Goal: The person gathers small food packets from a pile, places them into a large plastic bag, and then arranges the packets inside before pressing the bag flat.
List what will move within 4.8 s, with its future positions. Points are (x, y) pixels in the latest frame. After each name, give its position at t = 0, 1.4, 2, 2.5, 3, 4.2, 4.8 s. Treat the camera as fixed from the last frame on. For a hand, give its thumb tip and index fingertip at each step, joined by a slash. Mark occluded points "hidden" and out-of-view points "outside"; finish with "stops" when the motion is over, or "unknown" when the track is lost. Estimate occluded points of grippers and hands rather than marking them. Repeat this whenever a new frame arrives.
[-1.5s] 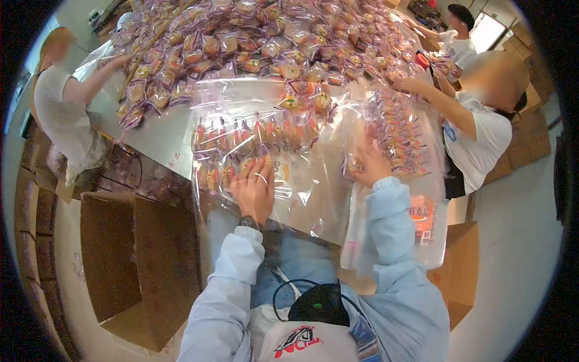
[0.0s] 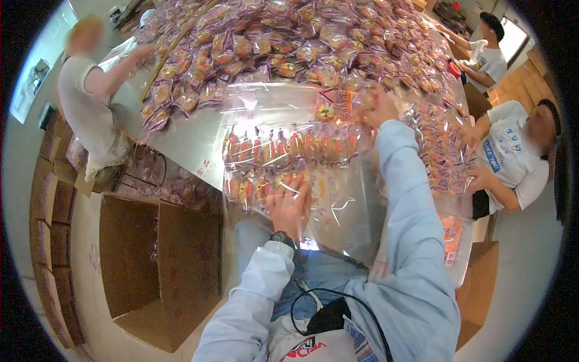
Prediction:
bunch of purple-edged snack packets: (366, 104) (326, 89) (385, 137) (318, 275) (334, 237) (328, 209) (327, 213)
right hand: (359, 109)/(372, 87) (312, 104)/(335, 71) (374, 157)/(381, 113) (322, 288)/(319, 251) (320, 254)/(344, 218) (329, 200)/(337, 190) (332, 202)/(345, 187)

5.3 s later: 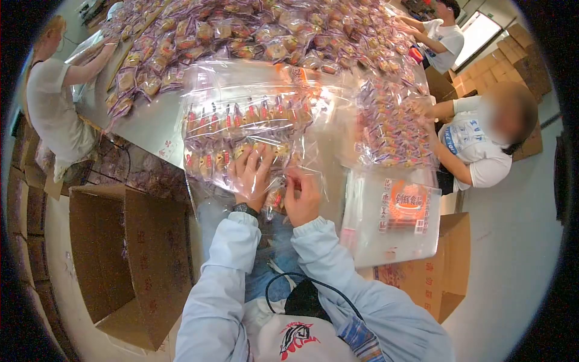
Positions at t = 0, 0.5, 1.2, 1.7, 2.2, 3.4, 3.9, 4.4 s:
bunch of purple-edged snack packets: (286, 181) (284, 176) (287, 175) (290, 176) (286, 172) (285, 169) (281, 166) (276, 163)
left hand: (265, 168)/(270, 149) (265, 167)/(269, 151) (267, 169)/(268, 153) (267, 162)/(263, 150) (265, 161)/(259, 151) (258, 168)/(261, 153) (263, 169)/(262, 155) (281, 181)/(269, 158)
right hand: (290, 179)/(291, 168) (281, 169)/(282, 150) (269, 189)/(283, 175) (271, 194)/(290, 169) (272, 184)/(294, 162) (271, 183)/(294, 164) (272, 174)/(288, 157) (290, 166)/(288, 154)

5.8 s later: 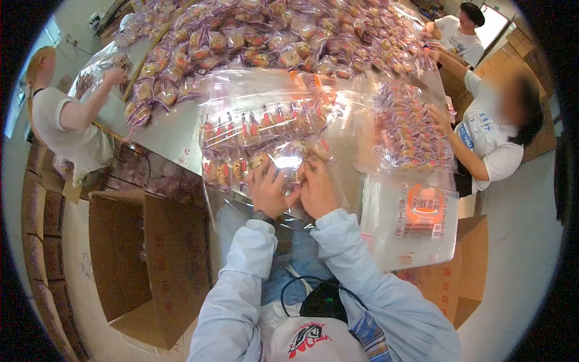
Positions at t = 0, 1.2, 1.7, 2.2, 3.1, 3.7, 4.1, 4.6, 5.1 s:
left hand: (295, 187)/(286, 168) (297, 186)/(291, 161) (296, 188)/(289, 162) (291, 180)/(287, 157) (292, 176)/(286, 159) (279, 185)/(285, 164) (262, 182)/(264, 165) (262, 181)/(262, 157) (273, 180)/(276, 163)
right hand: (301, 181)/(299, 163) (302, 170)/(296, 158) (299, 166)/(291, 152) (301, 161)/(302, 152) (305, 167)/(311, 162) (293, 187)/(302, 163) (283, 177)/(281, 157) (289, 177)/(280, 166) (291, 173)/(295, 156)

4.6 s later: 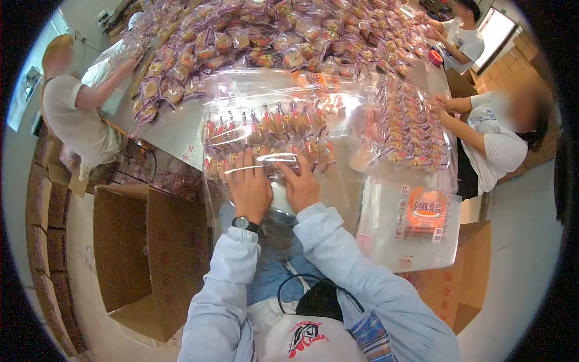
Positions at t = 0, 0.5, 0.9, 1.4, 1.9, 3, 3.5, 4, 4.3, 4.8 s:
bunch of purple-edged snack packets: hidden hidden hidden hidden (309, 60) (309, 60) (299, 52) (298, 44) (303, 199) (282, 216)
large clear plastic bag: (270, 145) (270, 145) (269, 144) (269, 144) (267, 142) (267, 139) (261, 139) stops
left hand: (262, 178)/(262, 155) (272, 177)/(275, 160) (274, 178)/(274, 160) (265, 176)/(263, 162) (247, 185)/(247, 169) (260, 173)/(255, 166) (264, 177)/(260, 166) (264, 176)/(260, 162) (260, 173)/(255, 163) (261, 173)/(250, 159)
right hand: (288, 175)/(280, 163) (290, 171)/(295, 154) (291, 172)/(290, 154) (289, 169)/(293, 158) (275, 183)/(278, 157) (299, 68)/(315, 51) (290, 63)/(300, 40) (297, 62)/(309, 41) (303, 227)/(304, 187) (294, 228)/(287, 208)

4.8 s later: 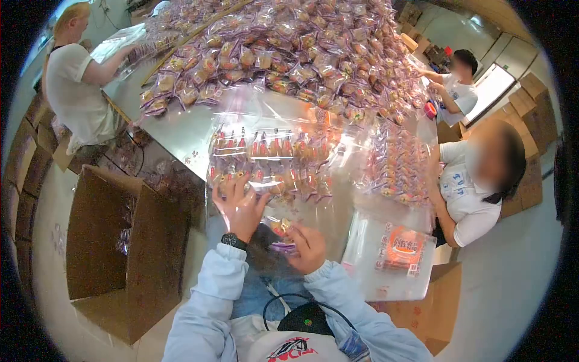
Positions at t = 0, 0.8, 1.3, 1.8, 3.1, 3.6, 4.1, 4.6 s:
bunch of purple-edged snack packets: (282, 236) (279, 229) (273, 239) (274, 206) (272, 189) (270, 187) (275, 201) (272, 183)
left hand: (265, 194)/(259, 179) (267, 195)/(261, 178) (280, 192)/(260, 172) (253, 194)/(258, 177) (258, 186)/(257, 169) (250, 189)/(256, 170) (270, 195)/(261, 171) (262, 188)/(269, 165)
right hand: (287, 249)/(287, 230) (272, 242)/(284, 224) (272, 249)/(277, 231) (267, 220)/(279, 206) (279, 204)/(277, 184) (268, 198)/(266, 179) (275, 223)/(290, 210) (274, 199)/(282, 184)

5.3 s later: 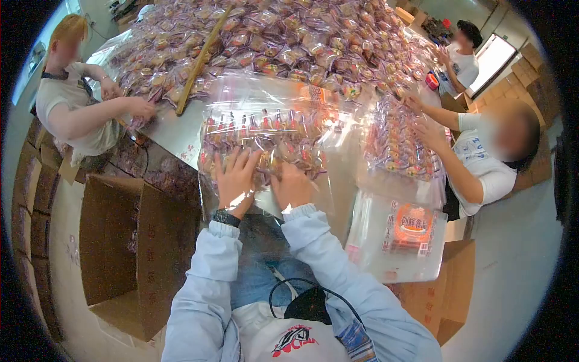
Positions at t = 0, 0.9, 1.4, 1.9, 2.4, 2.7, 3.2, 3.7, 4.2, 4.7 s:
bunch of purple-edged snack packets: (272, 167) (271, 170) (272, 172) (272, 172) (272, 172) (272, 172) (272, 172) (269, 191) (260, 192) (260, 178)
large clear plastic bag: (266, 145) (265, 146) (266, 146) (266, 148) (264, 151) (261, 150) (262, 151) (259, 153) (254, 157) (255, 156)
left hand: (249, 173)/(258, 151) (275, 177)/(272, 156) (270, 171)/(276, 160) (267, 177)/(269, 159) (250, 186)/(248, 163) (238, 185)/(239, 160) (238, 190)/(232, 170) (245, 184)/(245, 166) (237, 182)/(237, 165) (239, 178)/(234, 163)
right hand: (272, 179)/(279, 166) (287, 174)/(290, 148) (293, 164)/(294, 146) (285, 174)/(291, 154) (283, 186)/(288, 164) (282, 207)/(288, 176) (292, 210)/(290, 188) (269, 200)/(272, 182) (258, 204)/(248, 186) (259, 192)/(254, 173)

